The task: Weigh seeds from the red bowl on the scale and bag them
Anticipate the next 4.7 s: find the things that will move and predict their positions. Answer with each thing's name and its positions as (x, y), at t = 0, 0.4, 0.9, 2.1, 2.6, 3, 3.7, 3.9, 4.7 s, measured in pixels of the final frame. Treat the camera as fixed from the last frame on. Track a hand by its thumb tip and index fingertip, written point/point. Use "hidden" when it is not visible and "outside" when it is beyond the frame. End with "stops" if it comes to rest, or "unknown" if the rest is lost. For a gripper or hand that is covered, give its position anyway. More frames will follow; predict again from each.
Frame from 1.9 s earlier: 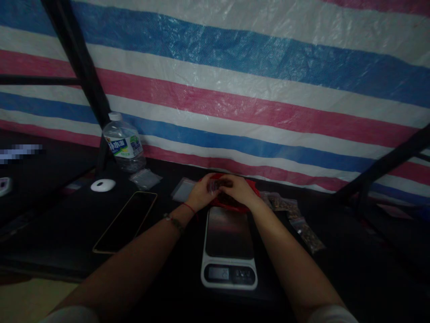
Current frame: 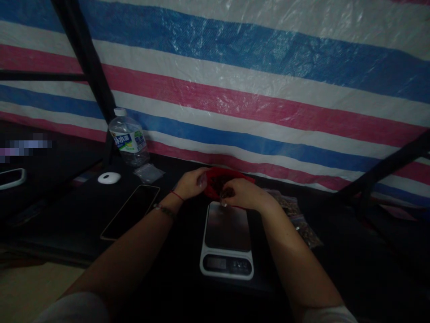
small clear plastic cup: (226, 196) (223, 210) (223, 213) (223, 213) (223, 213) (222, 206) (229, 179) (228, 179) (225, 180)
small clear plastic cup: (202, 179) (200, 180) (204, 180) (219, 184) (213, 181) stops
left hand: (205, 181)/(212, 171) (205, 179)/(210, 169) (210, 183)/(210, 166) (223, 193)/(227, 174) (218, 186)/(216, 169) (221, 188)/(216, 172) (219, 188)/(217, 177) stops
right hand: (226, 202)/(222, 199) (224, 220)/(219, 212) (238, 196)/(233, 195) (221, 188)/(219, 185) (227, 203)/(225, 197) (224, 215)/(221, 207) (226, 185)/(225, 175) (225, 186)/(223, 176) (225, 185)/(219, 171)

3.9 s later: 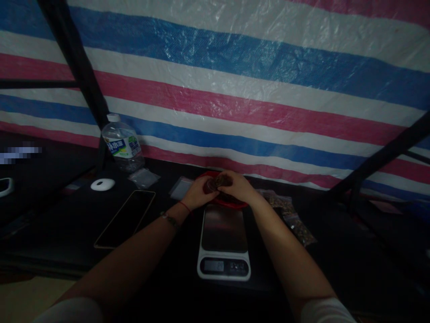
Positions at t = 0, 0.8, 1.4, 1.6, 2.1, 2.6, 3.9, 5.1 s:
small clear plastic cup: (224, 181) (220, 182) (219, 212) (225, 219) stops
small clear plastic cup: (210, 186) (209, 186) (194, 177) (197, 177) (198, 178) (199, 179) (205, 182) (209, 194)
left hand: (218, 193)/(215, 181) (217, 192)/(215, 181) (204, 178)/(194, 164) (205, 179)/(196, 165) (206, 180)/(200, 167) (207, 180)/(201, 168) (211, 185)/(208, 171) (213, 204)/(220, 189)
right hand: (221, 188)/(218, 178) (221, 187)/(214, 173) (221, 219)/(213, 209) (224, 229)/(218, 209) (225, 201)/(221, 189) (226, 198)/(219, 195) (222, 200)/(218, 193) (226, 192)/(221, 186)

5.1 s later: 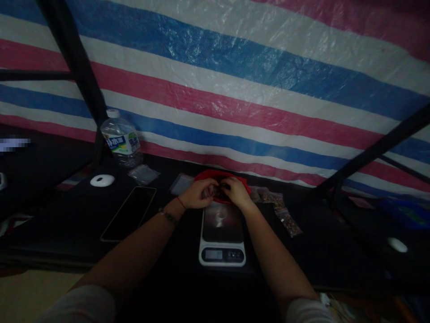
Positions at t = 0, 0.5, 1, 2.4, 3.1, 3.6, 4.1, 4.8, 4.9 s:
small clear plastic cup: (220, 214) (221, 212) (216, 187) (215, 192) (212, 182) (213, 182) (215, 188) stops
small clear plastic cup: (209, 191) (215, 208) (212, 188) (210, 192) (206, 183) (207, 184) (209, 188) stops
left hand: (213, 200)/(219, 186) (220, 219)/(226, 208) (218, 194)/(220, 181) (218, 199)/(222, 188) (214, 188)/(213, 179) (214, 188)/(214, 180) (217, 194)/(218, 185) stops
right hand: (223, 189)/(219, 183) (224, 190)/(220, 184) (226, 189)/(222, 183) (222, 190)/(215, 188) (219, 195)/(214, 187) (220, 193)/(215, 191) (222, 184)/(219, 182) (218, 187)/(215, 185) (220, 186)/(215, 184)

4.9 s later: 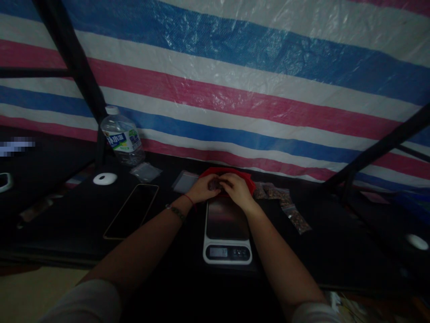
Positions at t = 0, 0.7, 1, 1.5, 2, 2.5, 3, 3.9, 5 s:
small clear plastic cup: (217, 184) (216, 178) (217, 186) (217, 177) (218, 181) (218, 185) (220, 183) (230, 188) (223, 205)
small clear plastic cup: (212, 185) (209, 180) (212, 186) (210, 179) (213, 183) (213, 186) (213, 184) (206, 176) (213, 181)
left hand: (220, 191)/(222, 181) (217, 184)/(216, 175) (221, 192)/(223, 181) (217, 184)/(217, 173) (220, 188)/(220, 177) (221, 192)/(222, 182) (220, 189)/(220, 179) (213, 180)/(209, 168) (217, 189)/(219, 172)
right hand: (223, 182)/(218, 180) (231, 193)/(227, 194) (224, 182)/(222, 183) (226, 192)/(222, 188) (232, 189)/(226, 190) (223, 183)/(219, 181) (228, 181)/(220, 177) (226, 193)/(227, 178) (216, 184)/(214, 188)

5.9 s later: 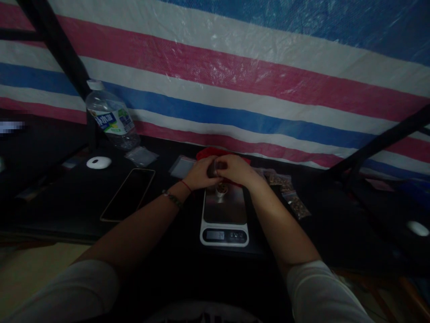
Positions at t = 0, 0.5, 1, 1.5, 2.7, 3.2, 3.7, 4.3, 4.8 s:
small clear plastic cup: (221, 190) (221, 190) (221, 190) (221, 190) (242, 171) (243, 171) (236, 178) (227, 187) (225, 188)
small clear plastic cup: (212, 170) (206, 163) stops
left hand: (220, 179)/(220, 161) (214, 167)/(210, 159) stops
right hand: (218, 171)/(215, 169) (226, 173)/(222, 170) (229, 167)/(222, 163) (231, 165)/(224, 162) (236, 178)/(242, 165) (236, 177)/(242, 165) unknown

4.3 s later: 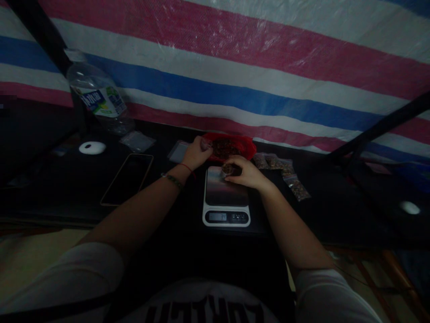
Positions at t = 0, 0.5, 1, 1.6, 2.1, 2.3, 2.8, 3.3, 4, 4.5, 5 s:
small clear plastic cup: (228, 170) (226, 171) (226, 171) (227, 172) (229, 171) (229, 171) (234, 163) (236, 163) (228, 174) (225, 174) (225, 174)
small clear plastic cup: (205, 144) (205, 144) (205, 144) (205, 144) (205, 144) (205, 144) (203, 142) (204, 193) (214, 264) (188, 242) (171, 214)
left hand: (211, 149)/(206, 145) (211, 149)/(206, 144) (211, 149)/(206, 144) (212, 149)/(206, 144) (211, 150)/(207, 144) (211, 149)/(207, 144) (209, 146)/(203, 140) (215, 200)/(215, 188) (219, 275)/(224, 259) (198, 250)/(201, 237) (189, 216)/(181, 208)
right hand: (227, 180)/(224, 165) (231, 173)/(228, 152) (237, 168)/(229, 153) (227, 179)/(224, 162) (225, 177)/(224, 169) (225, 176)/(225, 168) (229, 171)/(230, 161) (232, 168)/(230, 157) (225, 178)/(223, 163) (245, 157)/(237, 151) (239, 160)/(231, 155)

